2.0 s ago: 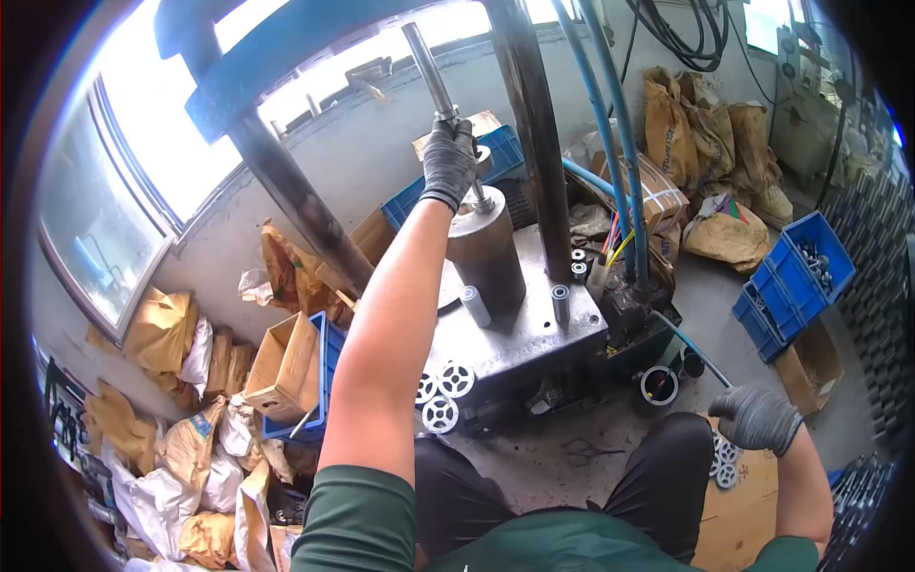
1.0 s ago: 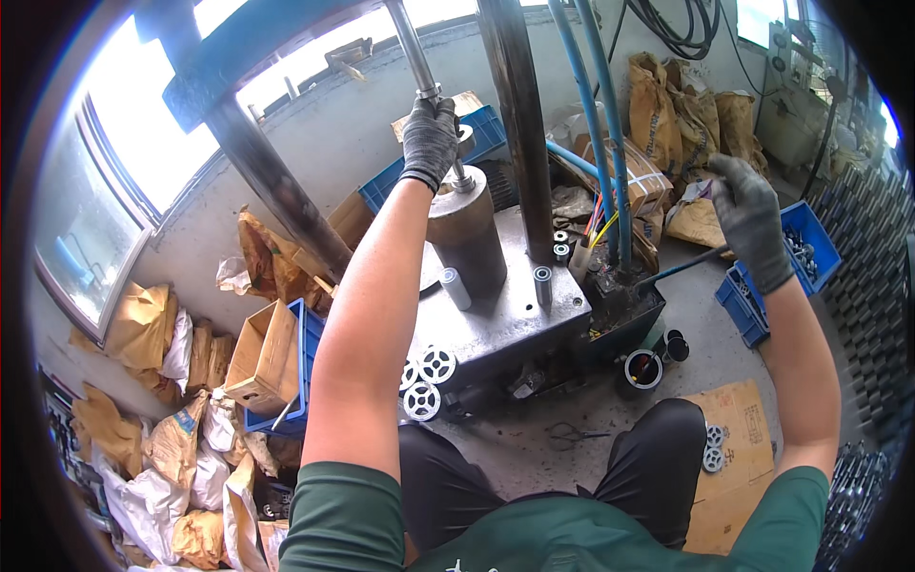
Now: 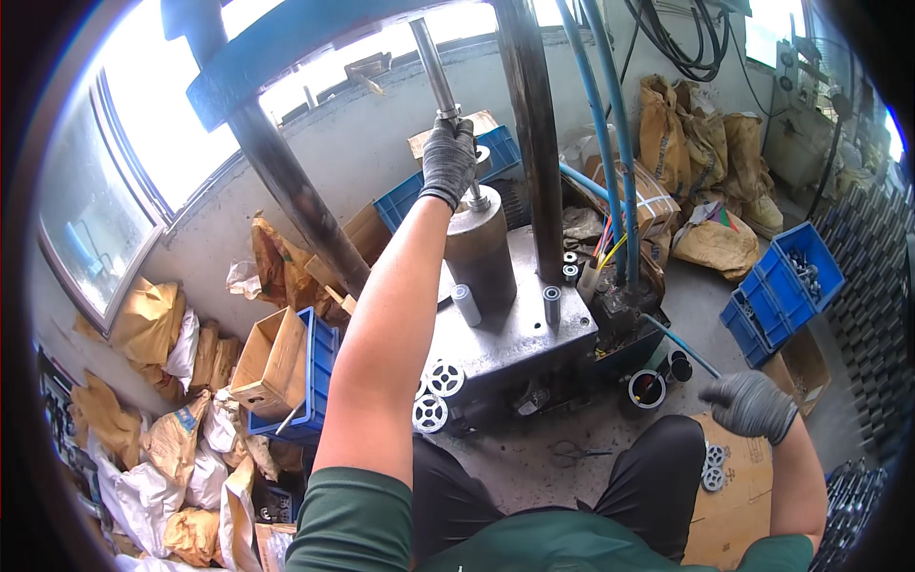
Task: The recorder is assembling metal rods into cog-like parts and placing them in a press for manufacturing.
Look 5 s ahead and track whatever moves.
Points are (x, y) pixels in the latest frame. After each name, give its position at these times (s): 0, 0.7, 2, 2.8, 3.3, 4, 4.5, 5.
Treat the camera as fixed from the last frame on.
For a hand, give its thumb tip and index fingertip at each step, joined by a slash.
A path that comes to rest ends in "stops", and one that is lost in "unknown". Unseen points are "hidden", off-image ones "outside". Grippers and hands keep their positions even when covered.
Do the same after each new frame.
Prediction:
blue lever with metal ball knob: (688, 350) (688, 348) (690, 351) (690, 311) (690, 269) (701, 297) (701, 341) (703, 336)
steel shaft with fitted cog and collar: (466, 166) (466, 167) (470, 168) (449, 160) (484, 227) (549, 364) (545, 360) (569, 425)
long steel sleeve tube: (433, 66) (431, 63) (437, 68) hidden hidden (508, 279) (521, 298) (533, 313)
left hand: (468, 121)/(468, 126) (467, 120)/(466, 123) (471, 122)/(470, 126) (472, 161)/(446, 159) unknown
right hand: (720, 402)/(708, 391) (716, 408)/(710, 399) (721, 407)/(711, 397) (713, 275)/(715, 265) (689, 187)/(690, 184) (711, 231)/(715, 228) (737, 299)/(739, 292) (582, 416)/(561, 423)

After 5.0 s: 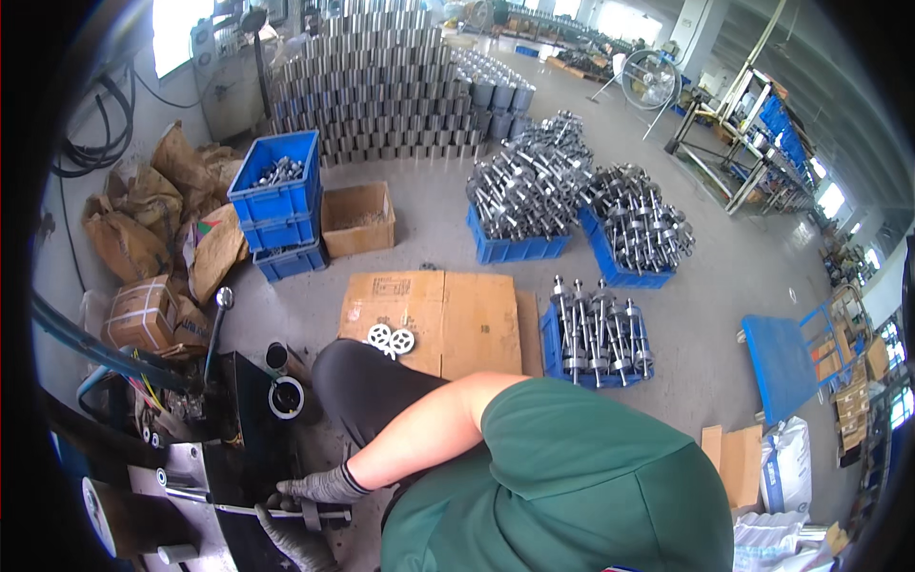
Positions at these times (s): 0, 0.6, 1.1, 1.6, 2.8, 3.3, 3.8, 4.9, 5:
steel shaft with fitted cog and collar: (272, 512) (279, 474) (562, 274) (636, 348) (641, 339) (638, 337) (638, 337) (638, 337) hidden
left hand: (255, 505)/(276, 500) (271, 501)/(282, 495) (320, 501)/(320, 501) (323, 504)/(323, 505) (329, 506)/(329, 506) (327, 531)/(322, 522) (328, 516)/(322, 514) (324, 509)/(315, 499) (322, 509)/(318, 501)
right hand: (277, 488)/(283, 508) (294, 460)/(292, 471) (574, 284)/(564, 284) (638, 352)/(632, 356) (627, 362)/(629, 363) (613, 355)/(627, 363) (615, 358)/(624, 363) (274, 357)/(271, 352) (270, 381)/(266, 373)

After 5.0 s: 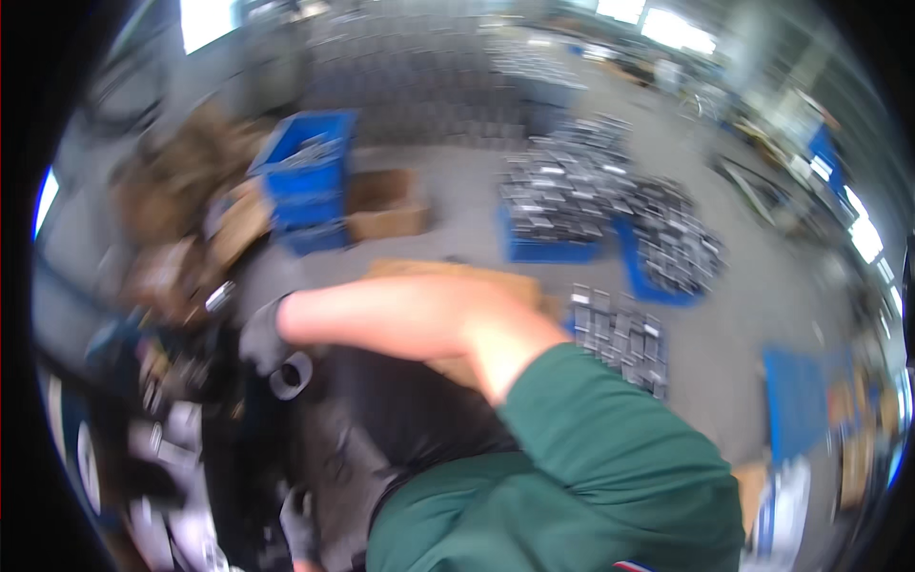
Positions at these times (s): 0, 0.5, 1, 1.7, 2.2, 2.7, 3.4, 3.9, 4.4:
left hand: (309, 489)/(307, 480) (310, 521)/(302, 517) outside outside outside outside outside outside outside
right hand: (273, 360)/(271, 351) (279, 434)/(276, 426) (245, 443)/(245, 441) (254, 402)/(256, 401) (250, 397)/(250, 394) (250, 420)/(252, 417) (254, 421)/(258, 419) (260, 433)/(260, 428) (268, 444)/(265, 441)

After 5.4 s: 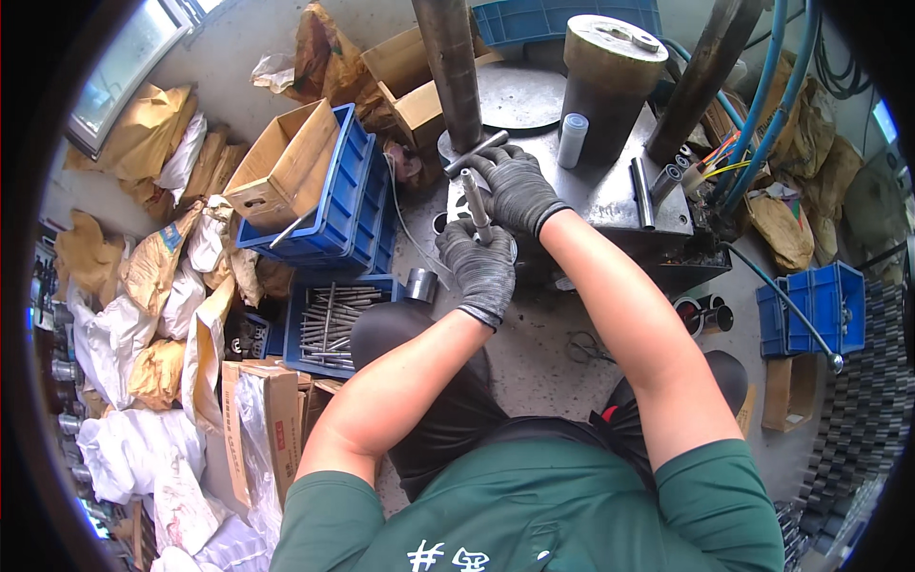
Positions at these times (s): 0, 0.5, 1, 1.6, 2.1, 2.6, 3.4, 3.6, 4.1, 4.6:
stepped steel rod: (480, 217) (421, 246) (417, 234) (419, 234) (424, 228) (392, 242) (592, 246) (622, 258) (636, 279) (651, 292)
round slotted metal cog: (497, 247) (491, 252) (489, 256) (486, 252) (485, 251) (469, 252) (599, 328) (612, 333) (612, 351) (623, 359)
small metal collar ring: hidden hidden hidden hidden hidden hidden hidden hidden (671, 206) (685, 220)
left hand: (494, 231)/(473, 227) (479, 236)/(469, 233) (474, 233)/(470, 231) (478, 234)/(469, 232) (478, 243)/(472, 234) (447, 247)/(440, 245) (606, 291)/(607, 296) (629, 300)/(628, 305) (633, 324)/(631, 318) (647, 332)/(642, 333)
right hand: (472, 190)/(471, 157) (468, 187)/(472, 155) (468, 189)/(472, 164) (468, 188)/(473, 165) (464, 187)/(472, 170) (467, 189)/(473, 167) (684, 186)/(690, 161) (670, 192)/(673, 167) (677, 211)/(675, 198) (689, 231)/(688, 216)

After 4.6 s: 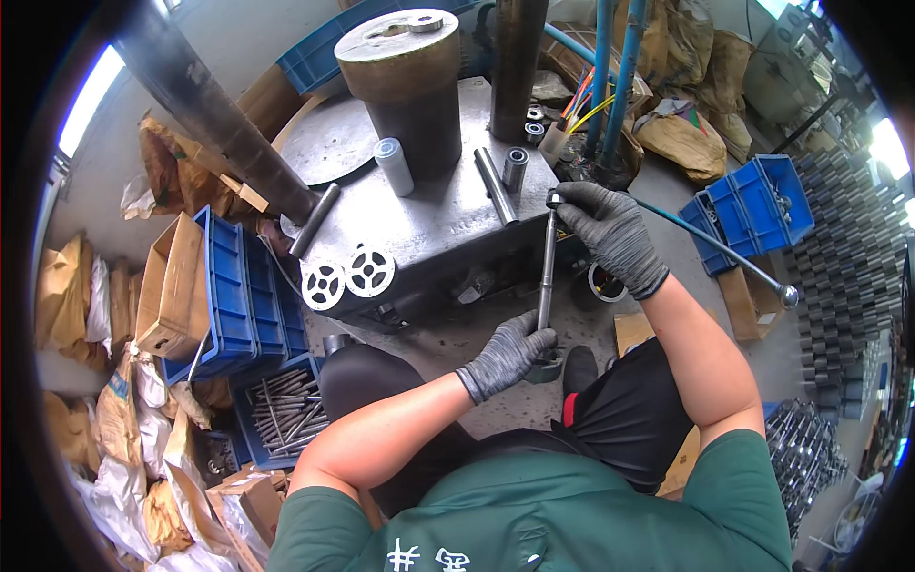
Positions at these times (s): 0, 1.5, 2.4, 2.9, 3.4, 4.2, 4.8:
blue lever with metal ball knob: (715, 243) (715, 243) (715, 243) (715, 243) (715, 243) (715, 243) (686, 241)
long steel sleeve tube: (495, 186) (492, 184) (413, 170) hidden outside outside outside
stepped steel rod: (546, 286) (525, 284) (467, 263) outside outside outside outside
round slotted metal cog: (542, 365) (551, 367) (503, 317) (355, 43) (358, 38) (401, 18) (403, 19)
small metal collar ring: (553, 199) (523, 274) (461, 249) outside outside outside outside
left hand: (555, 331)/(553, 331) (550, 327)/(551, 328) (505, 292)/(508, 290) (346, 5)/(347, 10) (360, 16)/(350, 10) outside outside
right hand: (561, 210)/(556, 193) (573, 288)/(563, 273) (561, 284)/(554, 265) (541, 275)/(531, 257) (547, 268)/(537, 251) (621, 314)/(609, 275) (717, 319)/(711, 287)

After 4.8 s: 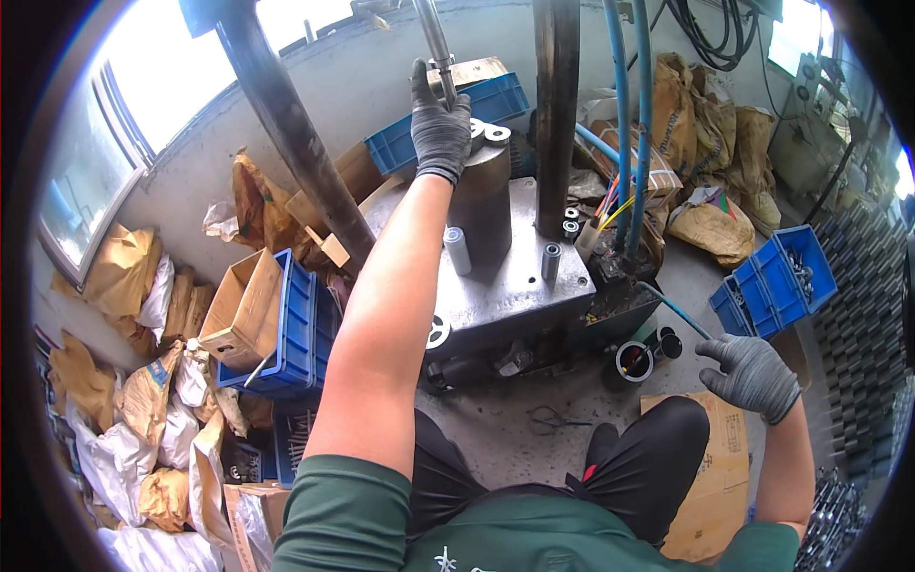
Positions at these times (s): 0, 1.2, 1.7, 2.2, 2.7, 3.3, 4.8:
blue lever with metal ball knob: (686, 316) (681, 333) (681, 331) (681, 332) (687, 313) (704, 261) (686, 324)
long steel sleeve tube: (430, 26) (420, 12) (420, 10) (417, 9) (417, 7) (432, 19) (443, 53)
left hand: (465, 98)/(420, 65) (438, 34)/(432, 29) (438, 32)/(430, 29) (436, 33)/(428, 30) (438, 34)/(432, 31) (462, 93)/(461, 99) (463, 93)/(464, 96)
right hand: (708, 378)/(705, 352) (701, 399)/(707, 395) (700, 400)/(708, 396) (700, 399)/(709, 397) (719, 356)/(712, 341) (748, 187)/(749, 175) (718, 386)/(713, 377)

